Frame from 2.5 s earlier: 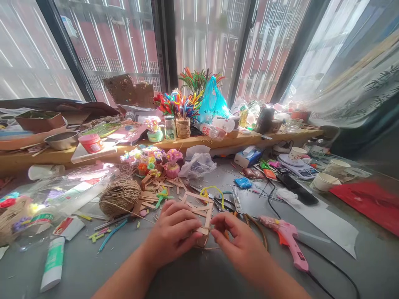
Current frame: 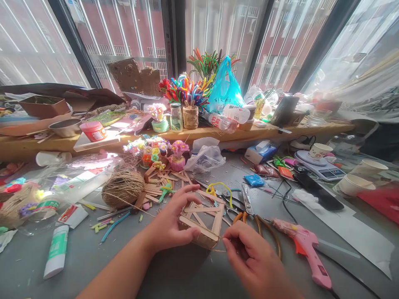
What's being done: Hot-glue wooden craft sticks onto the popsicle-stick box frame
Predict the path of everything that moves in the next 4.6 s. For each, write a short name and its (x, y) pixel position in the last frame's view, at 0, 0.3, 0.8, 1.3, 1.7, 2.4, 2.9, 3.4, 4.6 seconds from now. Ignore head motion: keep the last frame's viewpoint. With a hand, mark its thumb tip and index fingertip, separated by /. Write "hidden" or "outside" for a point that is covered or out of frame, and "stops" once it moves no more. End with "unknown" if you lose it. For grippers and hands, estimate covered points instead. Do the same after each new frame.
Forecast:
popsicle-stick box frame: (203, 220) (202, 220) (206, 216) (207, 214) (205, 216) (208, 221) (212, 222) (204, 238) (175, 271)
piece of jute twine: (216, 239) (215, 239) (218, 238) (218, 238) (215, 235) (214, 234) (216, 236) (218, 259) (194, 272)
left hand: (203, 234)/(201, 207) (203, 234)/(201, 207) (200, 238)/(217, 239) (209, 245)/(223, 228) (191, 223)/(177, 186) (207, 232)/(202, 196) (223, 253)/(224, 195) (204, 267)/(185, 208) outside/(153, 247)
right hand: (226, 240)/(224, 250) (222, 239)/(223, 251) (221, 236)/(220, 248) (220, 237)/(218, 247) (220, 238)/(220, 247) (219, 237)/(218, 245) (225, 240)/(221, 242) (229, 258)/(225, 261) (204, 257)/(203, 254)

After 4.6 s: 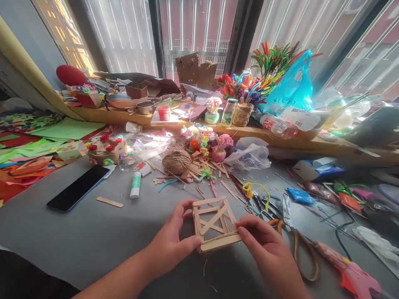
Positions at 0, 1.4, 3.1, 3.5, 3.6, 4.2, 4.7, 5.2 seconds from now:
popsicle-stick box frame: (215, 224) (221, 223) (227, 229) (226, 229) (224, 231) (224, 233) stops
pink hot glue gun: (352, 274) (352, 274) (352, 274) (358, 273) (375, 283) (308, 271) (291, 262) (289, 255)
piece of jute twine: (227, 234) (231, 236) (235, 238) (234, 237) (233, 238) (229, 235) (226, 235) (225, 235)
left hand: (200, 238)/(197, 204) (217, 248)/(220, 249) (228, 245)/(240, 234) (220, 247)/(243, 240) (218, 247)/(243, 240) (220, 254)/(244, 240) (220, 257)/(243, 240) (221, 260)/(242, 242)
right hand: (239, 227)/(235, 227) (244, 235)/(238, 239) unknown

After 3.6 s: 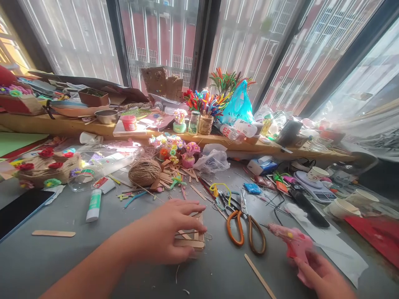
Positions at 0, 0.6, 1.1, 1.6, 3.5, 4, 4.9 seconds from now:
pink hot glue gun: (297, 243) (245, 244) (237, 241) (237, 237) (308, 242) stops
left hand: (187, 251)/(208, 236) (189, 257)/(208, 236) (189, 260)/(208, 237) (190, 262)/(207, 239) (181, 258)/(204, 234) (187, 263)/(206, 235) (193, 262)/(205, 221)
right hand: (291, 253)/(293, 251) (234, 256)/(221, 242) (233, 256)/(225, 249) (238, 250)/(215, 242) unknown

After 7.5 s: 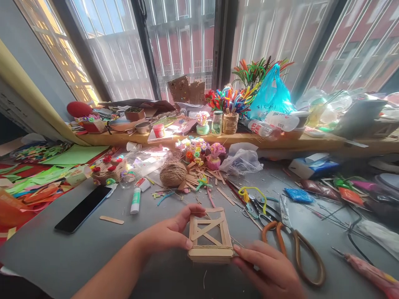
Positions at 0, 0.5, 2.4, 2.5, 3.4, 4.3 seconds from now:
popsicle-stick box frame: (210, 236) (210, 233) (210, 237) (210, 237) (210, 237) (224, 230)
piece of jute twine: (227, 247) (230, 243) (229, 247) (229, 247) (229, 247) (236, 237)
left hand: (189, 254)/(203, 213) (190, 247)/(205, 209) (173, 213)/(176, 213) (173, 213)/(176, 213) (172, 205)/(174, 206) (223, 244)/(223, 209)
right hand: (240, 260)/(231, 252) (254, 228)/(253, 229) unknown

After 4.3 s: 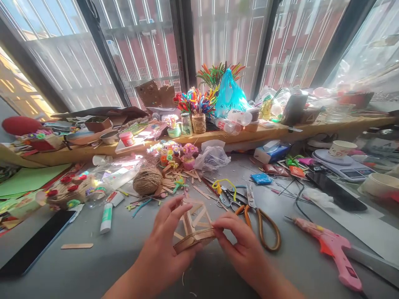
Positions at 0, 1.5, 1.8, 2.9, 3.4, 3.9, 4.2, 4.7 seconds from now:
popsicle-stick box frame: (194, 227) (205, 232) (207, 230) (210, 228) (209, 228) (211, 231) stops
pink hot glue gun: (331, 245) (331, 245) (331, 245) hidden hidden hidden (225, 237) (226, 237)
piece of jute twine: (203, 231) (199, 243) (199, 243) (207, 237) (202, 237) (203, 246) stops
left hand: (194, 241)/(191, 207) (190, 269)/(188, 210) (195, 260)/(185, 208) (197, 256)/(191, 204) (198, 262)/(191, 204) (200, 270)/(194, 207) stops
right hand: (217, 231)/(211, 228) (218, 212)/(217, 207) (282, 240)/(273, 221) unknown

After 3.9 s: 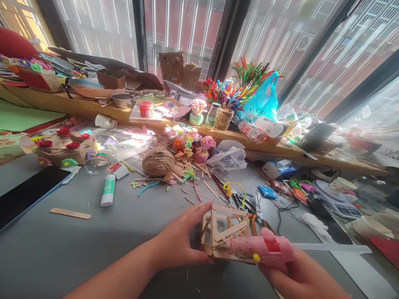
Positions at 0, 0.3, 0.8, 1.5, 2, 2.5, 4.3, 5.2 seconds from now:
popsicle-stick box frame: (227, 233) (227, 233) (227, 233) (225, 231) (225, 231) (225, 231) (223, 228) (217, 239)
pink hot glue gun: hidden (266, 249) (267, 249) (303, 258) (303, 257) (304, 256) hidden (327, 252)
piece of jute twine: (218, 246) (219, 246) (219, 247) (225, 246) (225, 247) (225, 245) (222, 241) (218, 257)
left hand: (211, 269)/(210, 203) (211, 269)/(211, 204) (210, 269)/(211, 204) (202, 254)/(207, 201) (202, 251)/(206, 201) (202, 251)/(206, 201) (201, 250)/(201, 199) (192, 263)/(196, 202)

